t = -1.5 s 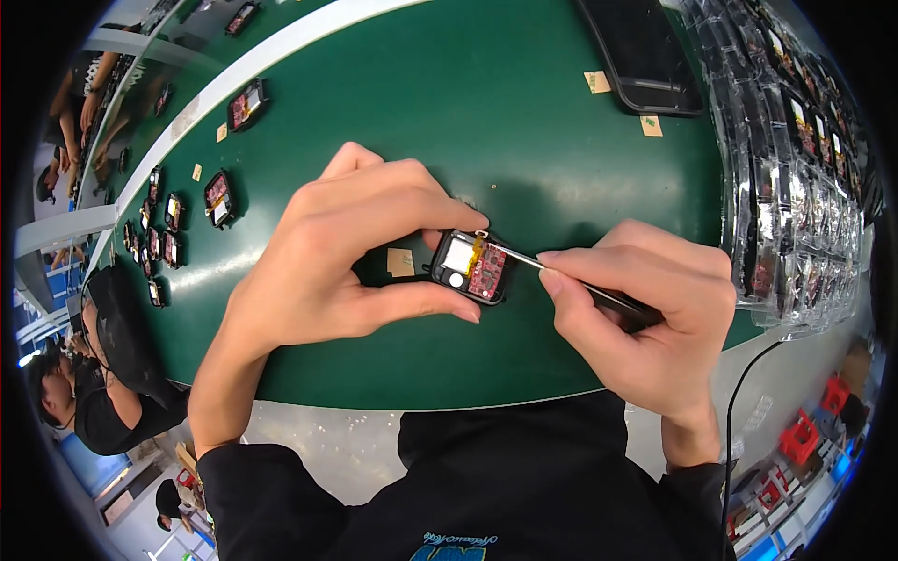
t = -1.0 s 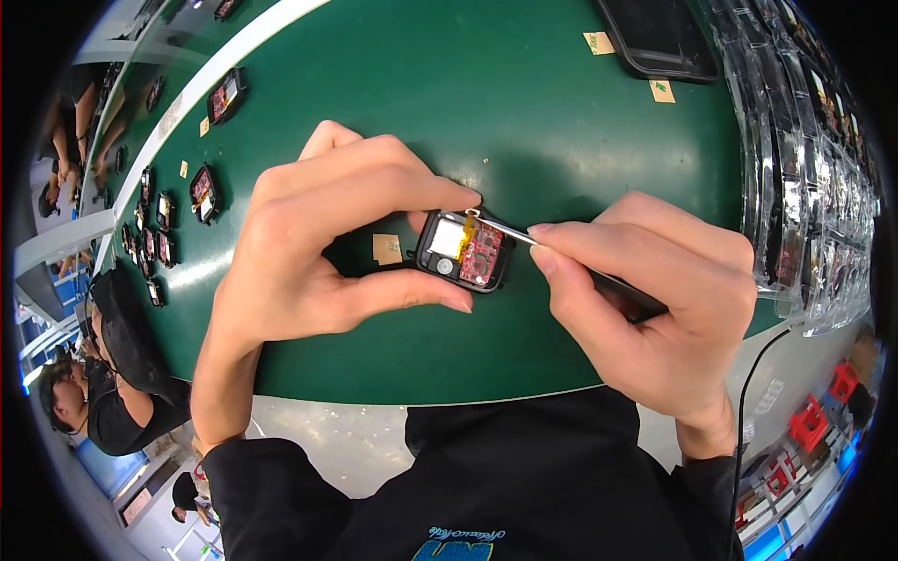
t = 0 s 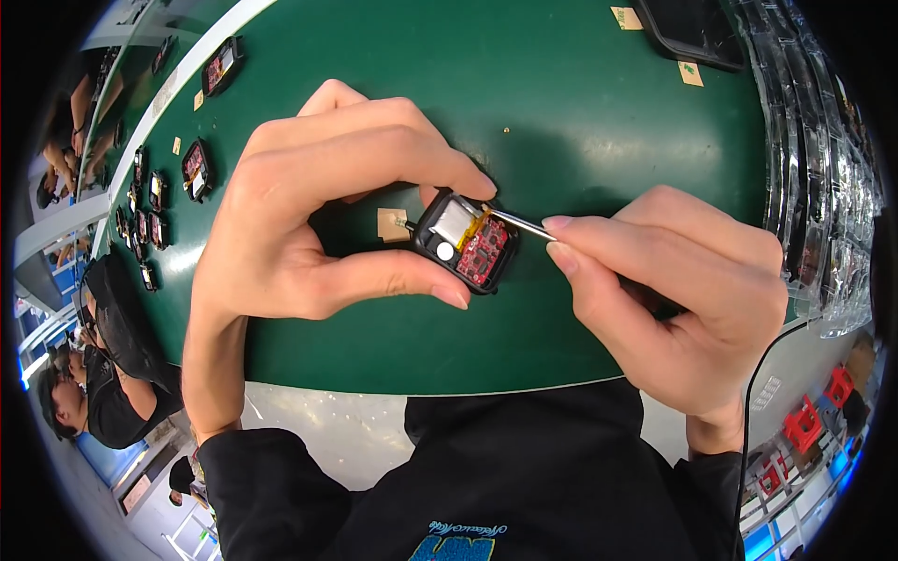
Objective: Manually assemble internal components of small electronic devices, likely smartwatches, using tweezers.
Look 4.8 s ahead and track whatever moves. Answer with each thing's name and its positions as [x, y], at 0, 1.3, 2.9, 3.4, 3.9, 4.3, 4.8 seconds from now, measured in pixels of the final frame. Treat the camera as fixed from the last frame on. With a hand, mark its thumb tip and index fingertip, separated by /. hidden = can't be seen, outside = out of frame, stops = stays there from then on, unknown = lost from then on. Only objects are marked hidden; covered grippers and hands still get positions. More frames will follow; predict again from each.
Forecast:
metal tweezers: [575, 250] [592, 298] [635, 274] [633, 265] [607, 230] [597, 227] [599, 235]
open smartwatch case with red circuit board: hidden hidden [440, 129] [491, 209] [497, 215] [498, 210] [487, 218]
right hand: [585, 245]/[565, 223] [568, 308]/[563, 280] [619, 272]/[625, 245] [625, 266]/[630, 239] [603, 237]/[591, 210] [605, 233]/[602, 198] [607, 233]/[594, 203]

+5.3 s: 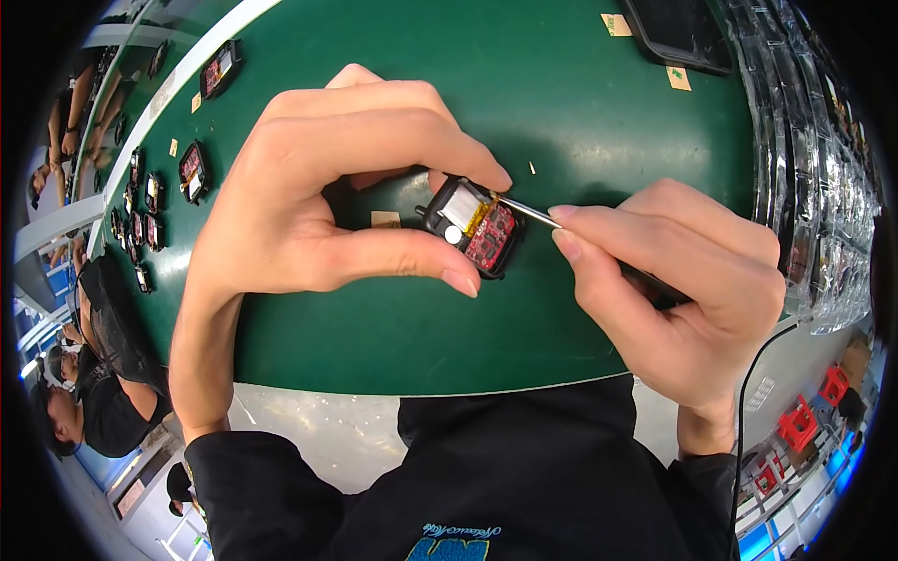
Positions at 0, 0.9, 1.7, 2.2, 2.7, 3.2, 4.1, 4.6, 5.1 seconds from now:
metal tweezers: [586, 240] [611, 260] [601, 298] [616, 306] [637, 274] [623, 278] [585, 224] [584, 232] [579, 237]
open smartwatch case with red circuit board: hidden hidden hidden hidden [469, 37] [472, 177] [483, 209] [468, 219] [464, 225]
left hand: [442, 309]/[472, 175] [456, 279]/[488, 167] unknown
right hand: [591, 240]/[570, 213] [598, 259]/[604, 238] [582, 294]/[585, 265] [590, 300]/[596, 277] [623, 270]/[627, 249] [611, 275]/[613, 245] [590, 232]/[585, 192] [586, 233]/[570, 204] [581, 235]/[563, 206]

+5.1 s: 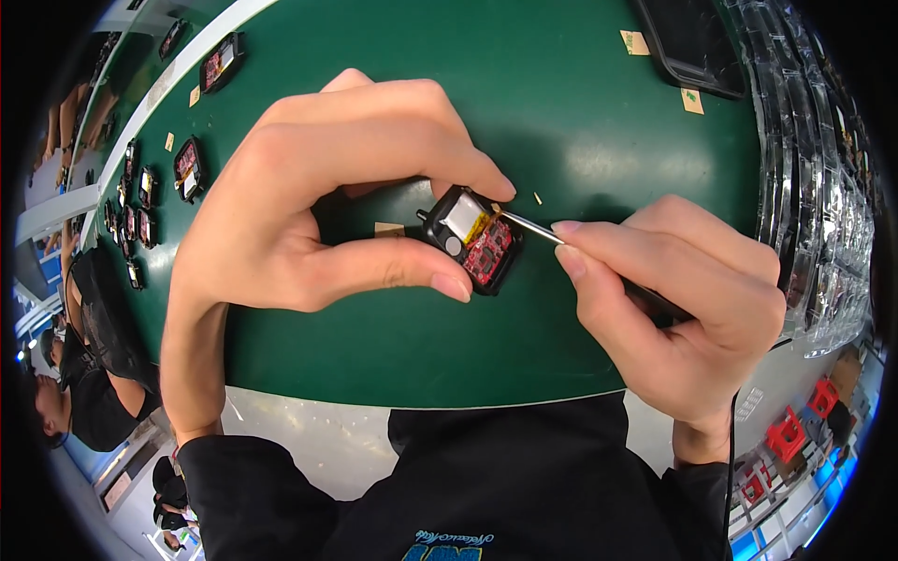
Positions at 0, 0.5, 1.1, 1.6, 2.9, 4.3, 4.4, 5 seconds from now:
metal tweezers: [586, 255] [585, 256] [593, 260] [616, 313] [625, 319] [584, 234] [584, 238] [583, 254]
open smartwatch case with red circuit board: [471, 238] [474, 237] [477, 224] [772, 22] hidden hidden hidden hidden
open smartwatch case with red circuit board: hidden hidden hidden hidden [454, 105] [481, 233] [479, 233] [461, 246]
left hand: [442, 332]/[478, 184] [447, 327]/[471, 191] [451, 298]/[492, 179] unknown
right hand: [588, 253]/[574, 224] [586, 253]/[573, 225] [594, 255]/[584, 239] [590, 313]/[599, 290] [606, 311]/[612, 286] [590, 244]/[584, 206] [589, 245]/[583, 207] [590, 254]/[576, 227]

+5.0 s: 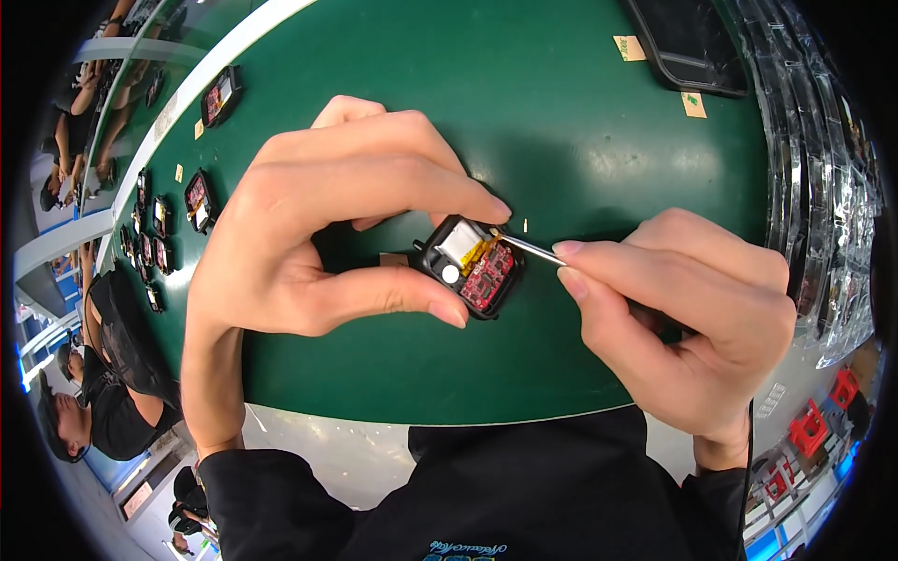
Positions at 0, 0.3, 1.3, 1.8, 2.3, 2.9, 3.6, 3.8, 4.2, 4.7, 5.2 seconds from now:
metal tweezers: [586, 273] [584, 276] [580, 276] [576, 276] [573, 273] [574, 271] [566, 276] [565, 273] [566, 282] [611, 338] [588, 322]
open smartwatch case with red circuit board: [470, 265] [472, 267] [474, 271] [471, 270] [473, 263] [474, 259] [467, 261] [468, 261] [465, 262] [456, 242] hidden
left hand: [442, 353]/[470, 208] [451, 354]/[474, 212] [458, 356]/[472, 217] [459, 354]/[462, 217] [465, 356]/[466, 214] [459, 339]/[463, 212] [456, 344]/[454, 215] [457, 349]/[455, 214] [453, 342]/[458, 216] [450, 293]/[459, 186] unknown
right hand: [594, 272]/[577, 248] [591, 272]/[570, 248] [591, 276]/[573, 244] [591, 277]/[570, 249] [590, 271]/[567, 252] [586, 267]/[565, 252] [578, 276]/[567, 253] [582, 277]/[569, 259] [582, 277]/[565, 262] [604, 330]/[616, 308] [572, 336]/[577, 309]

